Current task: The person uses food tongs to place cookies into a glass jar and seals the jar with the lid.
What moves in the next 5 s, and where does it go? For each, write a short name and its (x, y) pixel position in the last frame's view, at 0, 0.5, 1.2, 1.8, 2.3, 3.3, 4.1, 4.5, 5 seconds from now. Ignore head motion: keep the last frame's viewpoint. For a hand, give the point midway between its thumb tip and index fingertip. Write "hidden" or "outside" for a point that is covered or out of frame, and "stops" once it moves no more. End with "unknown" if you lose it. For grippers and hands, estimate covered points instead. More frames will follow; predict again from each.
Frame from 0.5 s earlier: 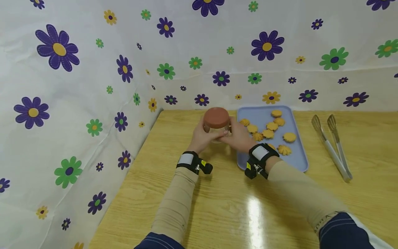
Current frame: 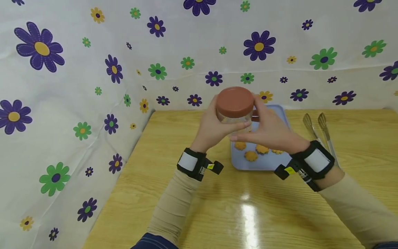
clear glass jar: (235, 121) (268, 151) (271, 183) stops
reddish-brown jar lid: (235, 101) (267, 138) (272, 173) (267, 172) (270, 175) (268, 172) (313, 184) (310, 192) (315, 194)
left hand: (231, 110) (260, 148) (265, 176) (264, 179) stops
right hand: (227, 115) (251, 142) (255, 174) (249, 174) (248, 181) (251, 177) (289, 181) (289, 187) (293, 185)

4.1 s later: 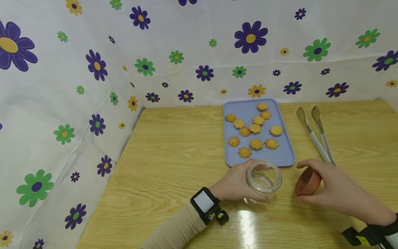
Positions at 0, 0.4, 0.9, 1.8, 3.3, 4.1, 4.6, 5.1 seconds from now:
reddish-brown jar lid: (307, 182) (304, 189) (309, 191) stops
metal food tongs: (317, 137) (317, 137) (317, 137) (315, 135) (294, 136) (296, 133) (313, 116) (307, 146)
flower-shaped cookie: (276, 130) (276, 130) (276, 130) (276, 130) (276, 130) (276, 124) (284, 97) (276, 133)
right hand: (283, 178) (283, 183) (286, 181) (311, 144) (295, 144) (299, 144) (321, 129) unknown

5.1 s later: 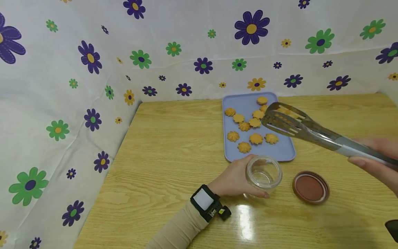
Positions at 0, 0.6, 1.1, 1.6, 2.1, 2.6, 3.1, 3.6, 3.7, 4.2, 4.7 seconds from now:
metal food tongs: (314, 146) (304, 179) (303, 180) (308, 172) (311, 141) (300, 146) (298, 148) (298, 149) (299, 147) (320, 140) (330, 158)
flower-shaped cookie: (278, 128) (268, 166) (261, 181) stops
flower-shaped cookie: (271, 138) (271, 138) (271, 138) (271, 138) (271, 138) (271, 138) (271, 138) (272, 138) (274, 137) (280, 123) (274, 141)

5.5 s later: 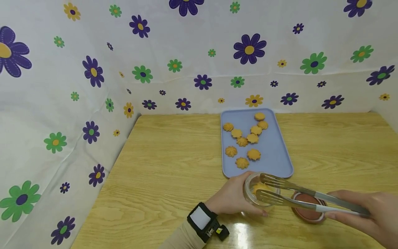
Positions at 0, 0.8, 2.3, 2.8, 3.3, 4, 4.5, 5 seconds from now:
metal food tongs: (311, 199) (312, 192) (280, 166) (284, 167) (305, 163) (311, 193) (308, 194) (309, 157)
flower-shaped cookie: (254, 155) (254, 155) (254, 157) (255, 155) (265, 145) (262, 180) (265, 193) (265, 193)
right hand: (310, 199) (312, 188) (279, 172) (282, 173) (306, 168) (310, 194) (308, 194) (309, 165)

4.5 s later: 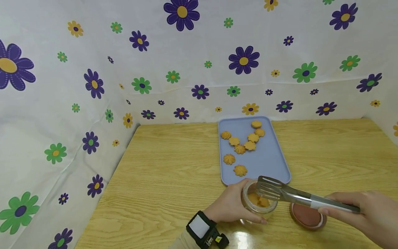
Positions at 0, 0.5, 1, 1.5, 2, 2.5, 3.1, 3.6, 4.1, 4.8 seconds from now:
metal food tongs: (306, 199) (305, 161) (276, 147) (270, 151) (271, 152) (271, 149) (272, 147) (295, 145) (318, 177) (318, 201)
flower-shaped cookie: (250, 146) (250, 146) (250, 146) (250, 146) (248, 143) (249, 140) (249, 138) (258, 127) (261, 158) (261, 188)
right hand: (306, 199) (305, 170) (272, 151) (265, 152) (267, 152) (268, 152) (270, 151) (291, 149) (316, 174) (314, 197)

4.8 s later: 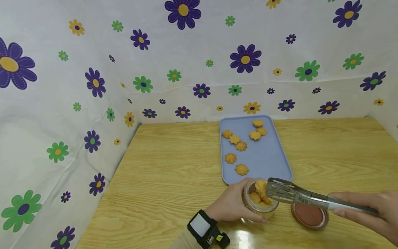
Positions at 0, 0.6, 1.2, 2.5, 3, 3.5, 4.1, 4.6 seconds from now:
metal food tongs: (320, 201) (320, 199) (309, 168) (267, 172) (267, 172) (272, 170) (289, 160) (299, 168)
flower-shaped cookie: (242, 169) (242, 169) (242, 169) (242, 169) (242, 168) (249, 165) (259, 152) (257, 157)
right hand: (316, 197) (314, 196) (306, 167) (262, 171) (262, 172) (268, 171) (284, 161) (295, 168)

